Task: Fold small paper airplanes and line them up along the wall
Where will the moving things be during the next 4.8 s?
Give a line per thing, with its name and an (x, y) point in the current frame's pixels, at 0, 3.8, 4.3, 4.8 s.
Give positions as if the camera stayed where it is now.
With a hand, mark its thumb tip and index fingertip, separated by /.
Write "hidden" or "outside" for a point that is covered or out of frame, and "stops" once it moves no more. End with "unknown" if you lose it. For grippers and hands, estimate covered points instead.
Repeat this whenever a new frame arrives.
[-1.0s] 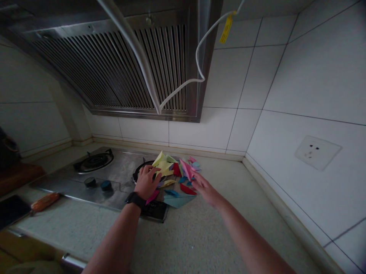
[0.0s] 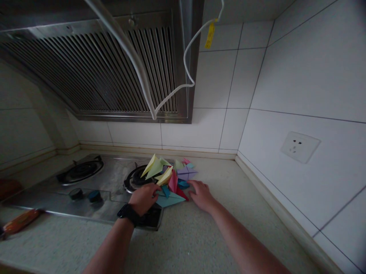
light blue paper airplane: (170, 199) (164, 217) stops
right hand: (191, 192)/(187, 182) outside outside outside

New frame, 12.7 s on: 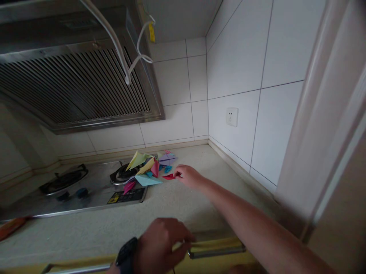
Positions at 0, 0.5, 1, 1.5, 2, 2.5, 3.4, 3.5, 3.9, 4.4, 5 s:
red folded paper: (170, 177) (186, 168) (181, 172) (185, 172) (185, 172) (186, 172) (187, 172) (186, 172) (185, 171) stops
left hand: (190, 244)/(193, 241) (180, 166)/(178, 159) (181, 175)/(183, 174) (182, 175)/(184, 175) (183, 174)/(185, 176) (183, 174)/(186, 176) (183, 173)/(185, 175) (183, 174)/(185, 176) (182, 172)/(184, 173) (180, 170)/(181, 168) (182, 171)/(183, 175)
right hand: (178, 177)/(174, 178) (192, 168)/(191, 167) (189, 173)/(186, 172) (187, 176)/(185, 173) (186, 173)/(185, 175) (186, 173)/(188, 176) (189, 171)/(189, 174) (189, 171)/(189, 174) (188, 170)/(187, 172) (190, 166)/(187, 165) (189, 166)/(186, 162)

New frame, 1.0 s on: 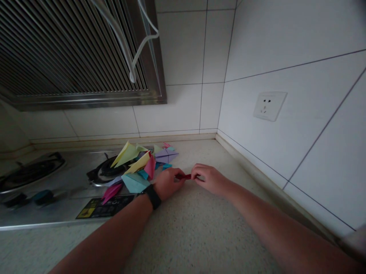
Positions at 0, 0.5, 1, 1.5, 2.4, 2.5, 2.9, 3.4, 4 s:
red folded paper: (185, 177) (191, 179) (191, 178) (193, 180) (193, 179) (193, 179) (191, 177) (192, 170) (193, 174)
left hand: (184, 180)/(187, 179) (187, 183)/(189, 181) (188, 182)/(190, 183) (189, 183)/(192, 185) (188, 181)/(191, 182) (188, 181)/(190, 183) (187, 179)/(189, 179) (184, 175)/(185, 172) (187, 179)/(187, 183)
right hand: (196, 179)/(193, 179) (193, 184)/(190, 180) (193, 181)/(191, 183) (194, 182)/(195, 185) (197, 179)/(196, 181) (197, 179)/(196, 181) (197, 178)/(193, 178) (199, 172)/(194, 169) (198, 172)/(194, 165)

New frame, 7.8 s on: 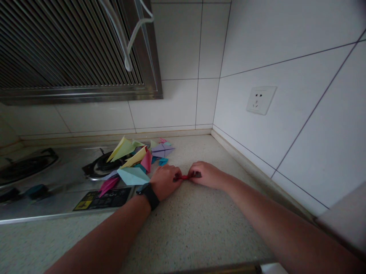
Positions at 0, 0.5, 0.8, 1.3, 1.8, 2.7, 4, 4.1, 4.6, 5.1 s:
red folded paper: (186, 177) (185, 177) (185, 177) (185, 177) (186, 176) (185, 176) (187, 177) (188, 183) (189, 188) (188, 187)
left hand: (182, 180)/(181, 179) (182, 180)/(181, 180) (182, 179)/(181, 179) (182, 178)/(180, 179) (183, 180)/(183, 179) (182, 176)/(183, 178) (184, 173)/(185, 174) (185, 177)/(185, 179) (185, 186)/(186, 186) (185, 187)/(185, 187)
right hand: (192, 179)/(190, 179) (191, 179)/(189, 179) (190, 178)/(189, 179) (190, 178)/(189, 178) (188, 179)/(186, 179) (187, 175)/(186, 177) (190, 174)/(187, 176) (190, 179)/(188, 181) (193, 185)/(190, 186) (195, 187)/(192, 186)

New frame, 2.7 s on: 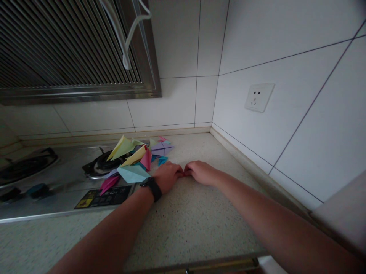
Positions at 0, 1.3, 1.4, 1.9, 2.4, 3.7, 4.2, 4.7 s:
red folded paper: (184, 174) (186, 174) (188, 180) (188, 185) (188, 184) (185, 171) stops
left hand: (182, 174)/(183, 175) (183, 171)/(184, 171) (184, 174)/(184, 177) (184, 184)/(185, 184) (184, 184)/(185, 184) (181, 173)/(184, 171) stops
right hand: (187, 173)/(185, 174) (189, 172)/(187, 173) (189, 176)/(188, 178) (192, 182)/(190, 183) (194, 184)/(192, 184) (193, 171)/(192, 171) stops

